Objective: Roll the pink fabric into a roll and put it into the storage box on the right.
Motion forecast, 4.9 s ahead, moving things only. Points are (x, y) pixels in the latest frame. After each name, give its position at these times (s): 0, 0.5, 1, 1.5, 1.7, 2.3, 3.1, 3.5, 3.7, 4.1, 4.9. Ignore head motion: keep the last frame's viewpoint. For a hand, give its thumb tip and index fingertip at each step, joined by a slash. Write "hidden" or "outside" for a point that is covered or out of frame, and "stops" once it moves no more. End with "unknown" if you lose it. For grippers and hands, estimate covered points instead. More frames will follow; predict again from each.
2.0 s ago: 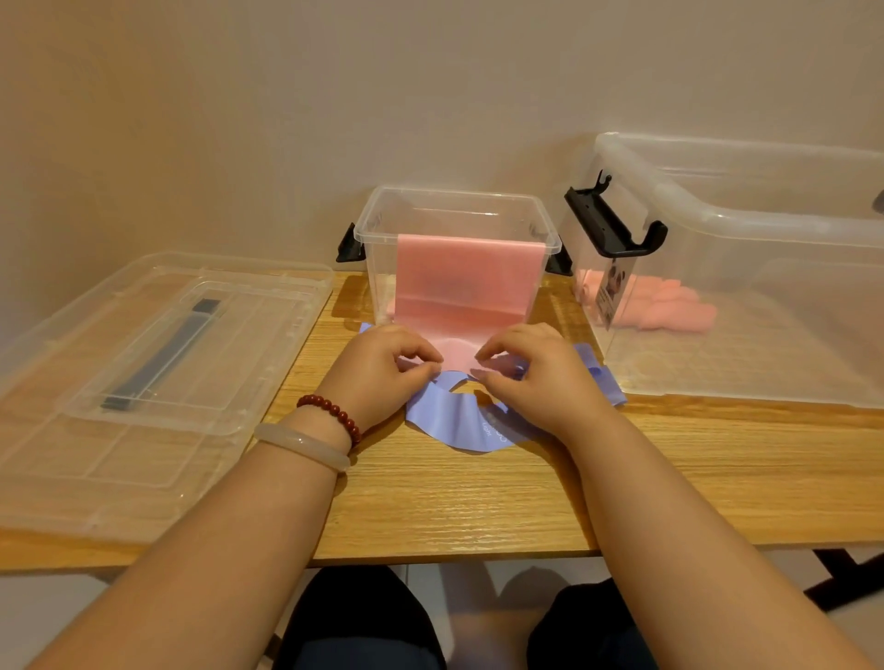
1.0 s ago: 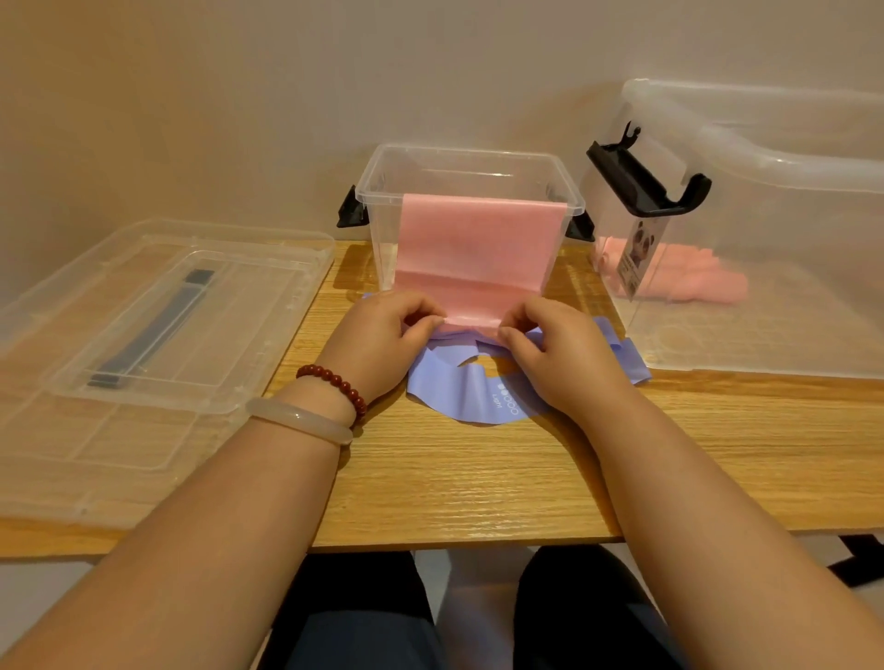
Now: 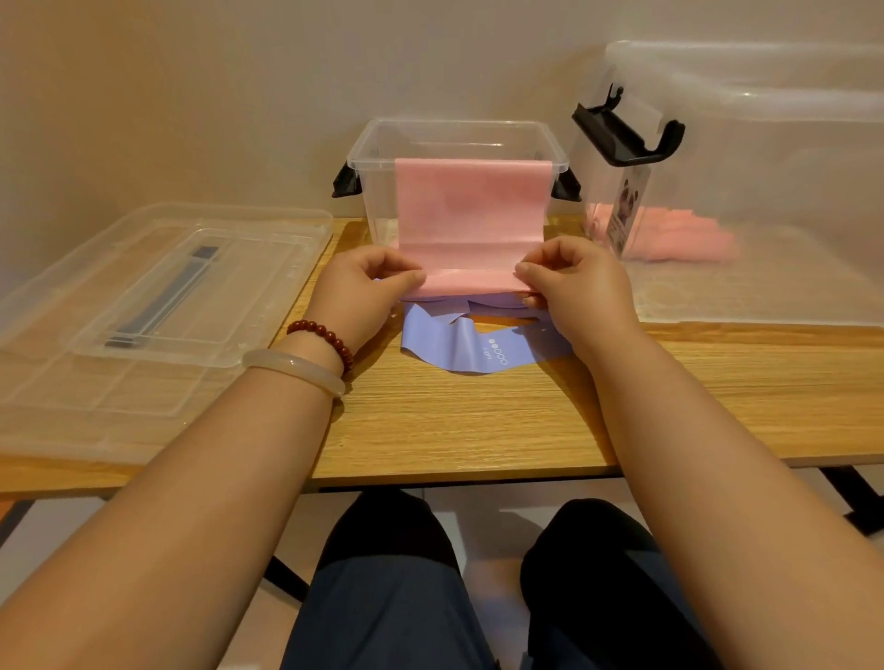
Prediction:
right hand: (519, 266)/(525, 267) (499, 279)/(506, 279) (525, 260)/(530, 255) (518, 256)/(522, 268) (522, 258)/(524, 259) (515, 262)/(516, 273) (521, 253)/(519, 266) (521, 262)/(528, 267) (525, 256)/(528, 261) (527, 256)/(527, 269) (529, 253)/(528, 260)

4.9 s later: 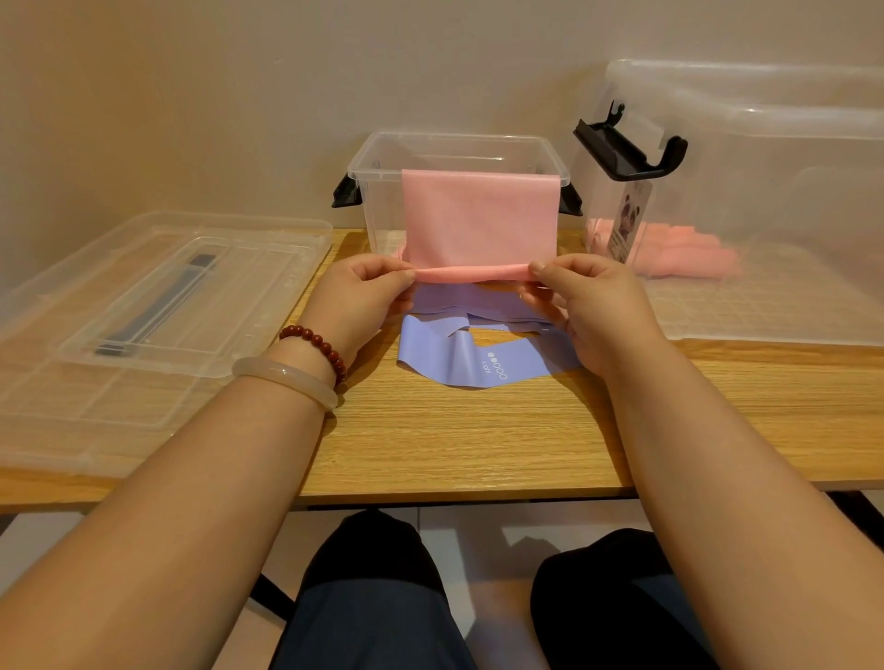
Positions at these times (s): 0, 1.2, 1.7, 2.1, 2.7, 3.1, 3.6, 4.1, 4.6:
left hand: (407, 274)/(420, 278) (404, 264)/(409, 254) (408, 263)/(414, 265) (406, 266)/(412, 258) (400, 262)/(405, 251) (401, 262)/(411, 261) (398, 266)/(411, 258) (400, 261)/(408, 251) (403, 262)/(413, 258)
right hand: (531, 266)/(530, 273) (534, 263)/(539, 260) (541, 263)/(537, 268) (528, 264)/(529, 262) (538, 261)/(538, 258) (539, 259)/(537, 263) (531, 263)/(532, 260) (540, 257)/(545, 254) (539, 256)/(538, 261)

